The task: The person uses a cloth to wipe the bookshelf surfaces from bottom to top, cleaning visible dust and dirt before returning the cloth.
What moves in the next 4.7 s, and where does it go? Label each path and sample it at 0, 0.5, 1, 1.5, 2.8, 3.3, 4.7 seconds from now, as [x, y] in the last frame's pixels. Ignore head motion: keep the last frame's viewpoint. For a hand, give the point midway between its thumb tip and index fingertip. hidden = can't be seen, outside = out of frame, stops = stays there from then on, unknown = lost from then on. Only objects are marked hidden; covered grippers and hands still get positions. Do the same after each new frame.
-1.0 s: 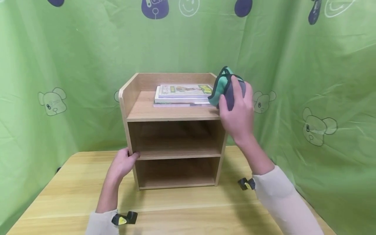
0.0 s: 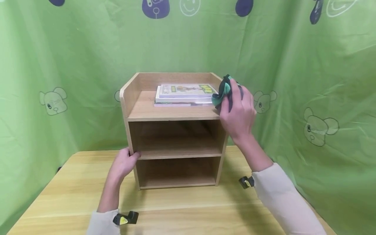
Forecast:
green and gray cleaning cloth: [224, 93] [221, 84] [221, 84] [226, 86] [224, 158] [221, 172] [221, 162]
right hand: [237, 88] [234, 75] [232, 79] [238, 79] [234, 153] [232, 166] [231, 161]

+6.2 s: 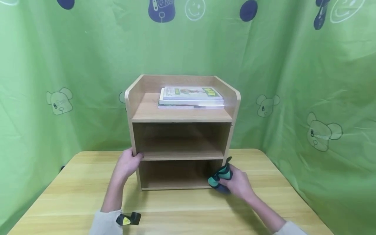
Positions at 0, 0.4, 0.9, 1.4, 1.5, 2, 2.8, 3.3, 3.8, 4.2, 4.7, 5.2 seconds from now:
green and gray cleaning cloth: [222, 177] [222, 179] [251, 118] [245, 106] [243, 106] [238, 108] [243, 124] [234, 163] [230, 181] [234, 175] [249, 124] [247, 115]
right hand: [230, 174] [232, 176] [257, 120] [251, 100] [249, 96] [239, 101] [249, 126] [239, 165] [236, 182] [240, 175] [252, 127] [253, 119]

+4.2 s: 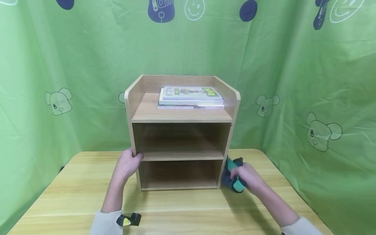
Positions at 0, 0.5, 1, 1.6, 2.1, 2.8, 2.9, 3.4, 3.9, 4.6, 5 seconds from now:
green and gray cleaning cloth: [234, 175] [248, 124] [247, 115] [234, 164] [230, 183] [195, 198] [187, 195] [176, 205] [182, 207] stops
right hand: [239, 175] [252, 128] [252, 119] [240, 165] [239, 184] [207, 197] [198, 196] [179, 209] [196, 164] [236, 136] [229, 148]

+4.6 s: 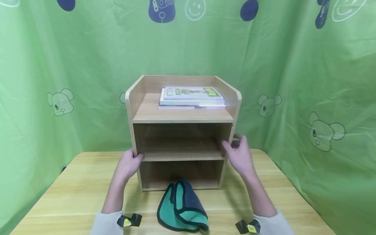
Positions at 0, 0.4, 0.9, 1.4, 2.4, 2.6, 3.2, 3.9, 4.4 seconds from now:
green and gray cleaning cloth: [183, 208] [183, 208] [183, 208] [183, 208] [188, 196] [175, 170] [113, 96] [117, 104] [118, 102]
left hand: [153, 153] [152, 152] [149, 164] [193, 179] [192, 191] [181, 165] [123, 87] [133, 102] [134, 100]
right hand: [237, 137] [230, 148] [229, 149] stops

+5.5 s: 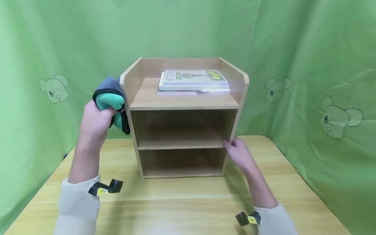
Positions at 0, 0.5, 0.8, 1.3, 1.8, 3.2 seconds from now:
green and gray cleaning cloth: [112, 102] [115, 112] [117, 122] [130, 167] [130, 171] [121, 130]
left hand: [128, 107] [132, 112] [131, 125] [144, 166] [144, 169] [138, 133]

